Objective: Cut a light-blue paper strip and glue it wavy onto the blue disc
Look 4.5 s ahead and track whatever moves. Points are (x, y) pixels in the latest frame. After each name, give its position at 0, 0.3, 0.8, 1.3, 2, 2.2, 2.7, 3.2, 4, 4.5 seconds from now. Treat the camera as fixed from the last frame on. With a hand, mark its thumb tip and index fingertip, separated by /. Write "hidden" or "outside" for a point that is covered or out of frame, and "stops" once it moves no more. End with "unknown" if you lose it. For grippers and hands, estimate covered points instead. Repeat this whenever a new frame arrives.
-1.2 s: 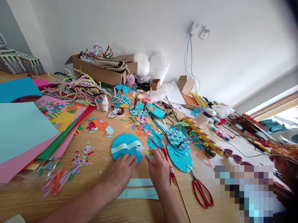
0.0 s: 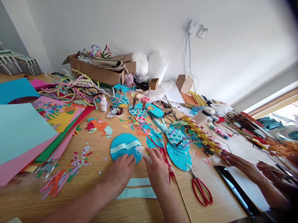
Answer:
small translucent glue bottle with yellow label: (145, 154) (144, 155) (146, 155) (146, 154) (146, 153) (146, 153) (146, 152) (147, 154) (147, 153) (149, 161)
left hand: (131, 166)/(136, 161) (132, 165)/(136, 161) (131, 166)/(136, 161) (131, 167)/(136, 161) (131, 167)/(136, 160) (131, 167)/(136, 161) (130, 167)/(136, 160) (129, 166)/(136, 161) (129, 167)/(136, 160) (124, 175)/(132, 167)
right hand: (146, 156)/(145, 149) (144, 158)/(144, 151) (145, 158)/(148, 149) (146, 156)/(147, 151) (145, 154)/(146, 152) (145, 153)/(146, 153) (146, 151)/(146, 156) (146, 156)/(147, 153) (146, 155)/(147, 152) (148, 162)/(150, 158)

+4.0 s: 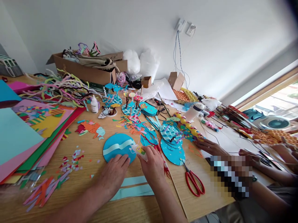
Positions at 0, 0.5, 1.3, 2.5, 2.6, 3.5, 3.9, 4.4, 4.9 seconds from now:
small translucent glue bottle with yellow label: (140, 152) (142, 159) (123, 158) (122, 156) stops
left hand: (124, 167)/(130, 160) (118, 175)/(127, 167) (107, 172)/(115, 164) stops
right hand: (139, 154)/(140, 150) (141, 161)/(143, 156) (123, 161)/(124, 157) (125, 156)/(125, 160) (124, 156)/(124, 160) (122, 157)/(124, 157) (125, 160)/(126, 153) (125, 160)/(121, 151) (124, 160)/(124, 153)

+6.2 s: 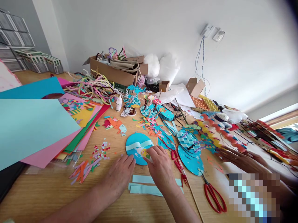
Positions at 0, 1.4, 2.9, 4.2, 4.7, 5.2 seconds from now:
small translucent glue bottle with yellow label: (144, 154) (148, 154) (160, 158) (142, 109) (143, 110) (143, 112)
left hand: (130, 168)/(135, 161) (128, 168)/(135, 161) (127, 168)/(134, 161) (137, 115)/(136, 110) (139, 113)/(138, 110) unknown
right hand: (145, 156)/(145, 157) (145, 157)/(145, 155) (157, 161)/(160, 156) (167, 172)/(163, 164) (177, 176)/(172, 171) (192, 182)/(190, 184)

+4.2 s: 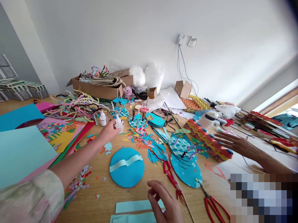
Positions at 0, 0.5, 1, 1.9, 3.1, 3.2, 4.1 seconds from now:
small translucent glue bottle with yellow label: (119, 125) (125, 123) stops
thin wooden stick: (181, 191) (181, 191) (181, 191) (202, 201) (132, 188) stops
left hand: (120, 129)/(120, 123) (126, 125)/(125, 122) unknown
right hand: (150, 194)/(146, 185) (166, 196)/(161, 190) (186, 200)/(186, 202) (205, 218)/(203, 217) (142, 206)/(131, 191) (142, 204)/(130, 191) (141, 201)/(131, 195)

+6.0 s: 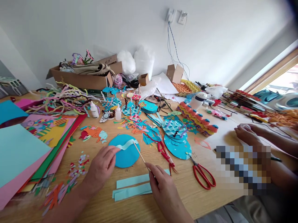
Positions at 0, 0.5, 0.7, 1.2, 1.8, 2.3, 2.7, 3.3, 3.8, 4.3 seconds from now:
thin wooden stick: (145, 162) (142, 159) (145, 158) (142, 162) (142, 160) (142, 161) (142, 161) (143, 162) (147, 160) (141, 155)
left hand: (114, 155)/(122, 151) (125, 164)/(134, 161) (126, 165)/(134, 161) (126, 165)/(132, 163) (126, 165)/(132, 164) (126, 165)/(131, 164) (126, 165)/(132, 164) (126, 165)/(131, 164) (126, 165)/(133, 163) (124, 152)/(132, 151)
right hand: (152, 173)/(144, 165) (149, 166)/(141, 159) (152, 168)/(143, 161) (151, 172)/(142, 165) (148, 169)/(141, 164) (149, 169)/(141, 163) (149, 170)/(141, 164) (150, 172)/(142, 165) (155, 171)/(145, 163) (148, 165)/(140, 158)

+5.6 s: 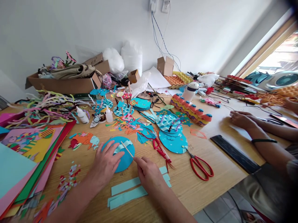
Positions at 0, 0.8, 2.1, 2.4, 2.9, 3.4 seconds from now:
left hand: (116, 156)/(124, 155) (113, 172)/(123, 169) (117, 151)/(122, 148) stops

